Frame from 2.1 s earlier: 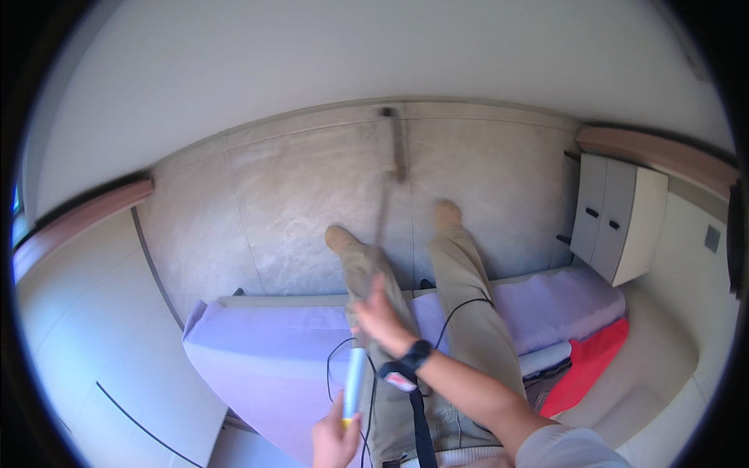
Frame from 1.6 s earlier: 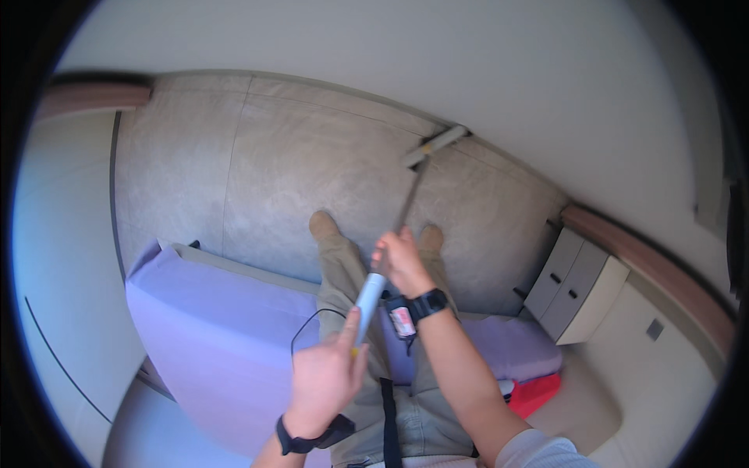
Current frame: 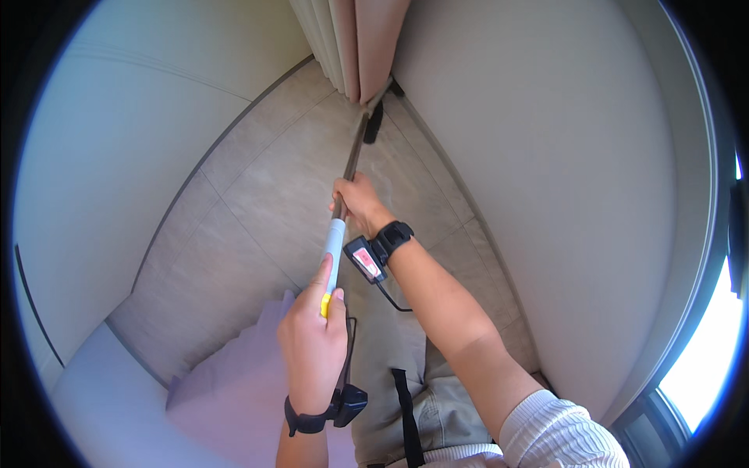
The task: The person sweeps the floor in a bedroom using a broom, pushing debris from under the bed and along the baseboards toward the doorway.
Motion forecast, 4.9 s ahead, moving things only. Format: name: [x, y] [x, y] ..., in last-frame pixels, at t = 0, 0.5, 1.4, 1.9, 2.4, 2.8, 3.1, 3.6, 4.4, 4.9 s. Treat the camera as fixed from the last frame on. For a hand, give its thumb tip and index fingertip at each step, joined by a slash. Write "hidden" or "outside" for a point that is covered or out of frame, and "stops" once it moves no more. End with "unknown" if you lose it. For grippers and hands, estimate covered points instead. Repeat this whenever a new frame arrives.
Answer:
broom with metal handle and black bristles: [350, 175] [322, 165] [358, 228] [362, 190] [353, 170] [421, 227] [321, 172] [397, 204] [418, 236] [381, 115]
left hand: [337, 298]/[329, 266] [354, 291]/[332, 264] [362, 251]/[366, 252] [373, 191]/[375, 203] [365, 177]/[371, 190] [442, 246]/[443, 261] [353, 172]/[355, 183] [427, 245]/[400, 234] [453, 279]/[425, 268] [400, 147]/[384, 149]
right hand: [335, 188]/[337, 187] [320, 182]/[322, 172] [373, 285]/[374, 249] [381, 254]/[373, 220] [420, 328]/[420, 312] [486, 386]/[483, 383] [410, 274]/[414, 282] [454, 334]/[445, 326] [472, 357]/[465, 361] [403, 221]/[398, 233]

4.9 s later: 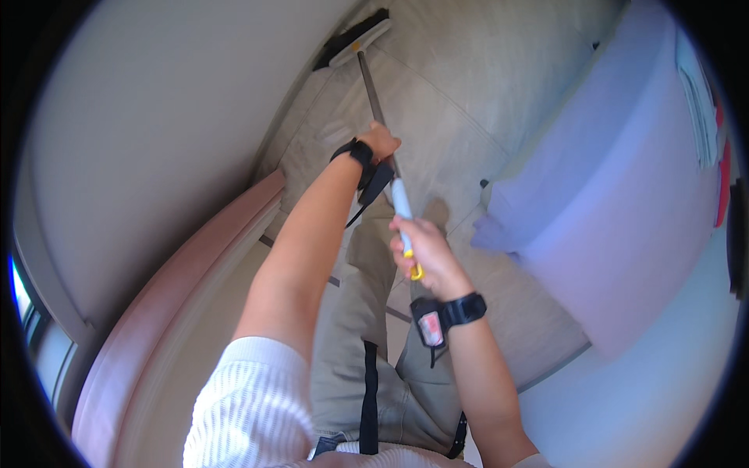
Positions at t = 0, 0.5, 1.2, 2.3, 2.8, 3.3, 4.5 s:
broom with metal handle and black bristles: [377, 115] [409, 211] [442, 216] [439, 213] [352, 221] [359, 219] [425, 153]
left hand: [396, 146]/[380, 149] [441, 266]/[408, 240] [455, 255]/[436, 237] [489, 258]/[453, 244] [384, 224]/[385, 238] [377, 205]/[386, 217] [473, 173]/[472, 168]
right hand: [399, 221]/[395, 232] [453, 349]/[449, 357] [471, 320]/[461, 338] [509, 302]/[514, 318] [416, 260]/[430, 260] [389, 227]/[394, 223] [524, 192]/[528, 203]

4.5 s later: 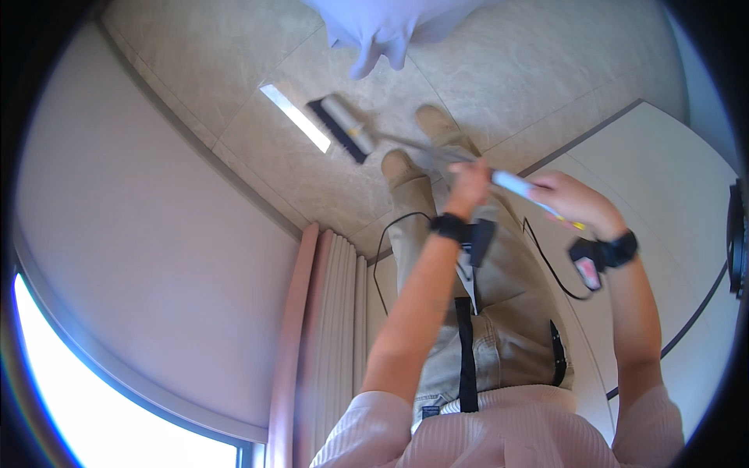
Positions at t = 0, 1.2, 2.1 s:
broom with metal handle and black bristles: [435, 153] [372, 175] [414, 209]
left hand: [482, 174]/[481, 170] [405, 171]/[410, 185] [440, 209]/[446, 227]
right hand: [532, 193]/[536, 205] [436, 183]/[453, 200] [477, 245]/[477, 243]

